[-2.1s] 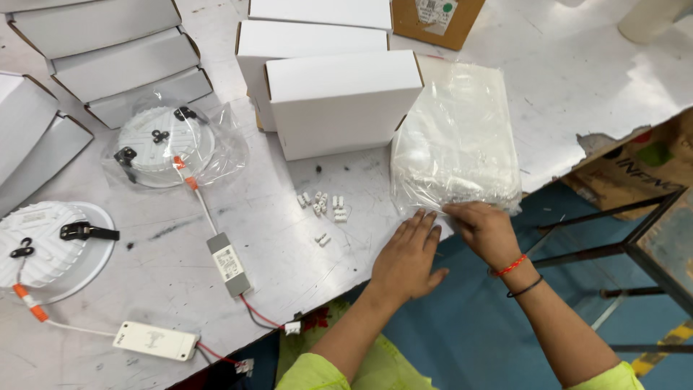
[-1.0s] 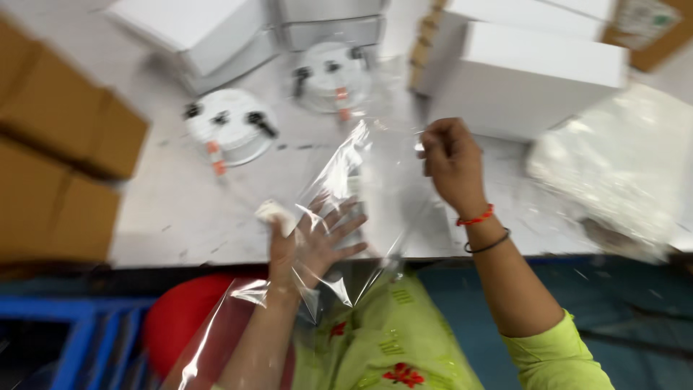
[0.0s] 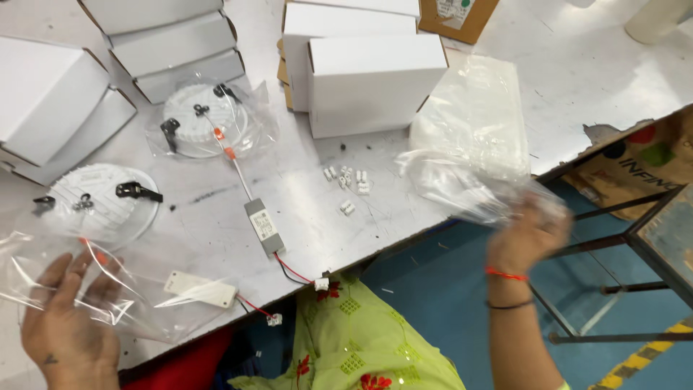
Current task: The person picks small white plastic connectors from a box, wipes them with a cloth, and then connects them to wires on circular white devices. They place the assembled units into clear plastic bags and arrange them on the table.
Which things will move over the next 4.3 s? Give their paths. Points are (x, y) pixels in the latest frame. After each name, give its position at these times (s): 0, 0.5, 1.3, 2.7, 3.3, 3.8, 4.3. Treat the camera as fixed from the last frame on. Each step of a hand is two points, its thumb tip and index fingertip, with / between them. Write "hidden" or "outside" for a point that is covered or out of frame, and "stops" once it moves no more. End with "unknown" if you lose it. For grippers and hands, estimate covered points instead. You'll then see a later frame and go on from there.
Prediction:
clear plastic bag: (108, 287) (63, 282) (12, 300) outside (15, 311) (3, 313) outside
clear plastic bag: (476, 186) (439, 165) (418, 157) (437, 133) (417, 160) (391, 170) (391, 170)
left hand: (73, 276)/(71, 260) (55, 279)/(53, 264) outside outside outside outside outside
right hand: (505, 201)/(516, 199) (420, 197)/(436, 190) (453, 174)/(452, 143) (439, 98)/(465, 103) (434, 106)/(455, 100) unknown

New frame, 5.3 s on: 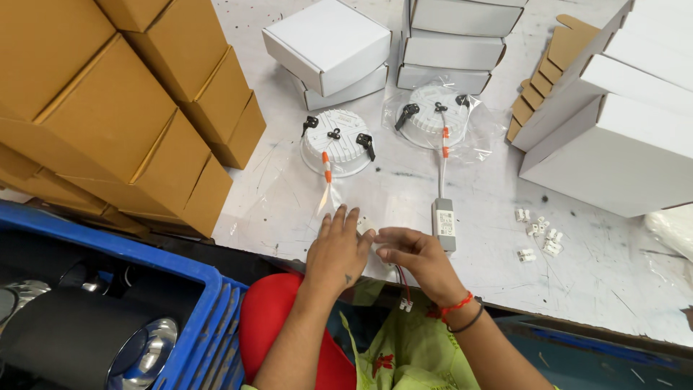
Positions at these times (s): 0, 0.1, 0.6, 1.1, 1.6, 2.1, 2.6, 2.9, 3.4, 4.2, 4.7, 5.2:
clear plastic bag: (325, 222) (325, 221) (329, 223) (309, 210) (271, 198) (306, 201) (301, 215) (293, 213) (302, 200) (300, 220) (314, 217) (312, 217)
round white downlight with wired driver: (338, 141) (338, 141) (338, 141) (338, 141) (341, 168) (393, 209) (395, 210) (391, 216) (416, 256) (432, 249) (432, 249) (447, 264)
left hand: (371, 234)/(353, 210) (369, 233)/(350, 209) (383, 242)/(361, 245) (310, 225)/(298, 194) (281, 210)/(269, 194) (337, 229)/(340, 206) (297, 211)/(301, 200) (313, 214)/(313, 206) (290, 183)/(289, 169) (349, 221)/(353, 210) (341, 209)/(340, 203) (349, 212)/(347, 204)
right hand: (386, 251)/(380, 232) (384, 254)/(378, 235) (372, 250)/(377, 253) (359, 199)/(360, 195) (335, 191)/(336, 169) (386, 233)/(390, 213) (364, 286)/(362, 256) (385, 240)/(396, 208) (409, 287)/(424, 246) (489, 296)/(447, 298) (476, 287)/(422, 292) (484, 301)/(455, 312)

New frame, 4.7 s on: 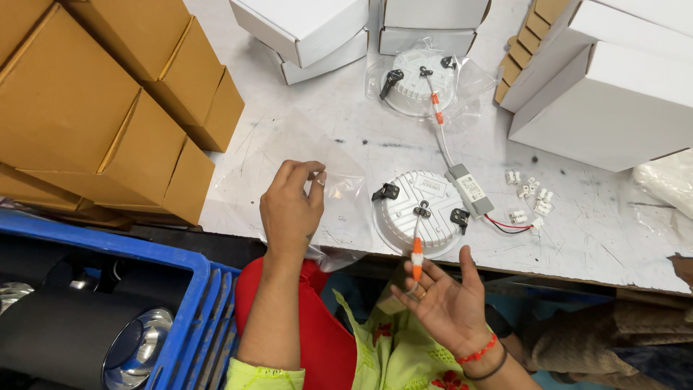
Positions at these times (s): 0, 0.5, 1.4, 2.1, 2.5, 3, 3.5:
clear plastic bag: (295, 186) (293, 186) (323, 167) (311, 153) (323, 176) (343, 183) (371, 187)
round white downlight with wired driver: (420, 212) (436, 226) (383, 234) (369, 223) (375, 227) (365, 196) (373, 181)
left hand: (323, 176)/(321, 170) (331, 179)/(329, 170) (369, 171)/(368, 170) (353, 182)/(349, 172) (351, 205)/(350, 197) (403, 224)/(403, 223) (370, 252)/(366, 244)
right hand: (464, 247)/(412, 256) (473, 260)/(445, 273) (417, 274)/(405, 255) (392, 255)/(397, 238) (414, 229)/(406, 214) (407, 204)/(397, 196) (420, 208)/(409, 208)

